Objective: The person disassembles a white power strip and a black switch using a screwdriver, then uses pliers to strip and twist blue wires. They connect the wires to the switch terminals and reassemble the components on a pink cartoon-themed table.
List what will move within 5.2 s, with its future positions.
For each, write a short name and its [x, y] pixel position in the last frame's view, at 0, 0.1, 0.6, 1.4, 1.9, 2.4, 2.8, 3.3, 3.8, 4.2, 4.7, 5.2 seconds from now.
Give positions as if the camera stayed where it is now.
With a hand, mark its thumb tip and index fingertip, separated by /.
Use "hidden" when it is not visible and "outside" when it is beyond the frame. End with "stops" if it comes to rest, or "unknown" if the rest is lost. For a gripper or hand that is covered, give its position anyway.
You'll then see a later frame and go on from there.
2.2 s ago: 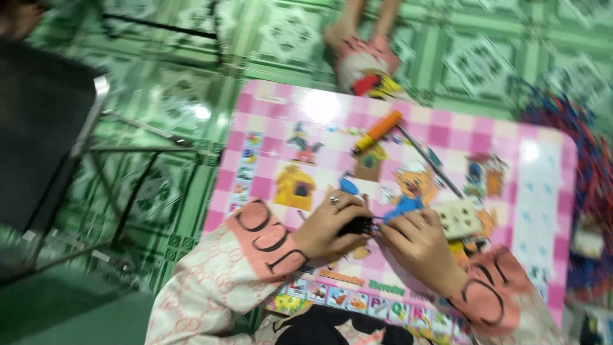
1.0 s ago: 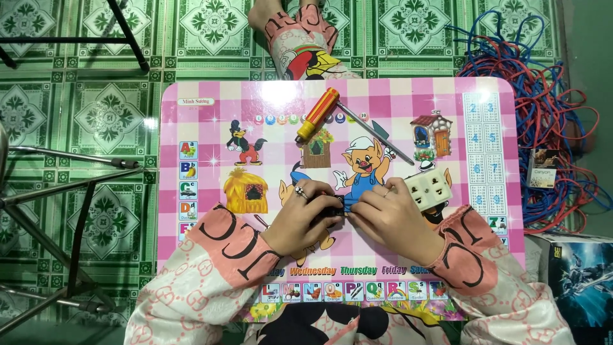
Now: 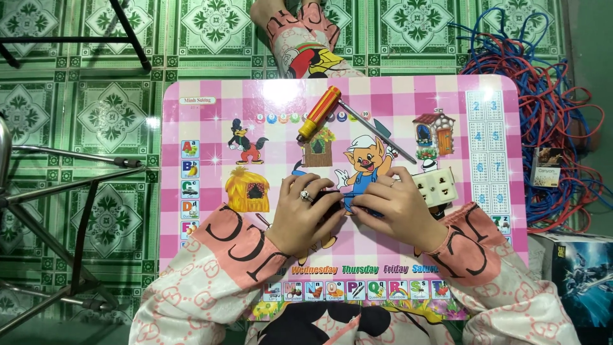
left hand: [348, 208]/[342, 194] [348, 210]/[343, 196] [348, 209]/[345, 199] [351, 209]/[347, 205] [355, 208]/[353, 203] [354, 210]/[350, 208] [356, 212]/[352, 207] [352, 205]/[349, 205] [350, 203]/[347, 202] [353, 220]/[346, 195] [335, 208]/[336, 187] [346, 214]/[344, 190]
right hand: [352, 206]/[355, 202] [351, 206]/[356, 202] [351, 209]/[358, 207] [349, 210]/[360, 206] [355, 210]/[363, 208] [355, 210]/[367, 209] [356, 209]/[366, 209] [355, 207]/[364, 207] [351, 209]/[361, 206] [352, 206]/[359, 204] [350, 203]/[355, 203] [352, 200]/[353, 201]

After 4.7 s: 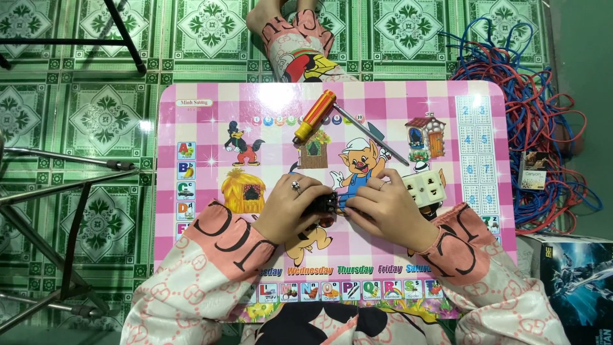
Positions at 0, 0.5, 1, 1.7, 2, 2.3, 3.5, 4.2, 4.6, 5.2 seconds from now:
left hand: [330, 210]/[331, 189] [341, 215]/[339, 191] [338, 211]/[340, 190] [335, 211]/[338, 197] [338, 212]/[337, 197] [336, 214]/[338, 200] stops
right hand: [345, 205]/[351, 204] [347, 202]/[348, 203] [347, 203]/[349, 206] [350, 199]/[352, 209] [351, 198]/[353, 209] [347, 201]/[353, 210] [351, 210]/[352, 203] [358, 208]/[357, 204] [354, 207]/[355, 203] [351, 207]/[356, 201]

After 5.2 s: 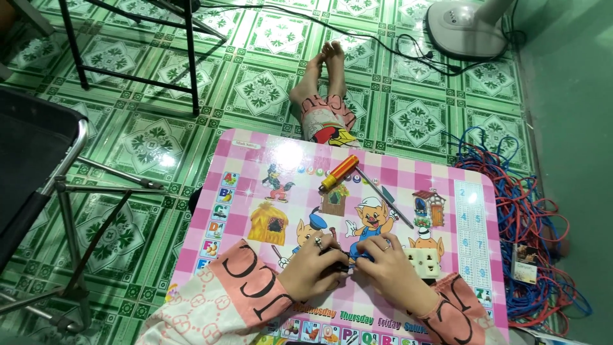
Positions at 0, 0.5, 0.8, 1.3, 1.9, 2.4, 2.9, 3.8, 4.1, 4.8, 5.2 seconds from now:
black switch: [334, 265] [326, 256] [327, 257] [326, 256] [327, 254] [327, 255] [327, 255] [325, 253] stops
left hand: [343, 275]/[345, 262] [339, 267]/[343, 250] [348, 264]/[346, 256] [344, 262]/[344, 255] [343, 262]/[344, 255] [344, 261]/[345, 254] [343, 266]/[345, 255] [344, 266]/[342, 258] [348, 267]/[342, 259] [346, 263]/[341, 258] [345, 261]/[347, 252]

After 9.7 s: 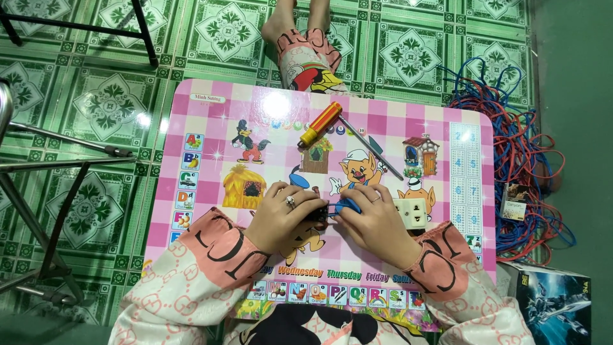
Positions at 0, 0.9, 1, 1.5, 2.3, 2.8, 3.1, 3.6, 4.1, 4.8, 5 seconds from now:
left hand: [327, 221]/[327, 199] [329, 221]/[332, 207] [330, 224]/[332, 209] [333, 222]/[337, 213] [328, 226]/[336, 213] [330, 223]/[330, 213] [330, 223]/[332, 217] [330, 224]/[332, 219] [337, 224]/[336, 206] stops
right hand: [335, 215]/[342, 213] [338, 216]/[346, 218] [339, 217]/[347, 218] [338, 220]/[347, 218] [342, 226]/[347, 217] [347, 218]/[345, 210] [348, 209]/[345, 206] [340, 225]/[345, 209] [343, 220]/[348, 218] [343, 223]/[344, 216] [345, 218]/[346, 210]

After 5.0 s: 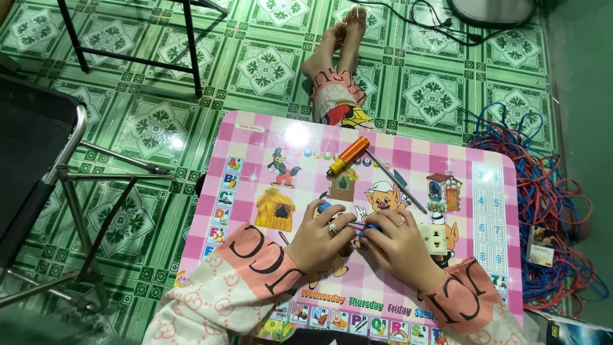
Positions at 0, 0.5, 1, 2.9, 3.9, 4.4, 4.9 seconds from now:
black switch: [336, 225] [341, 202] [344, 205] [324, 206] [324, 206] [324, 206] [315, 202]
white power strip with short blue wires: [420, 238] [424, 221] [416, 226] stops
blue-handled pliers: hidden hidden hidden hidden [391, 254] [385, 238] [476, 207]
left hand: [353, 236]/[352, 230] [362, 206]/[356, 206] [358, 214]/[359, 191] unknown
right hand: [364, 241]/[365, 232] [366, 213]/[367, 210] [493, 172]/[510, 159] [482, 162]/[497, 151] [403, 230]/[387, 226] [410, 243]/[393, 224] [506, 214]/[492, 199]

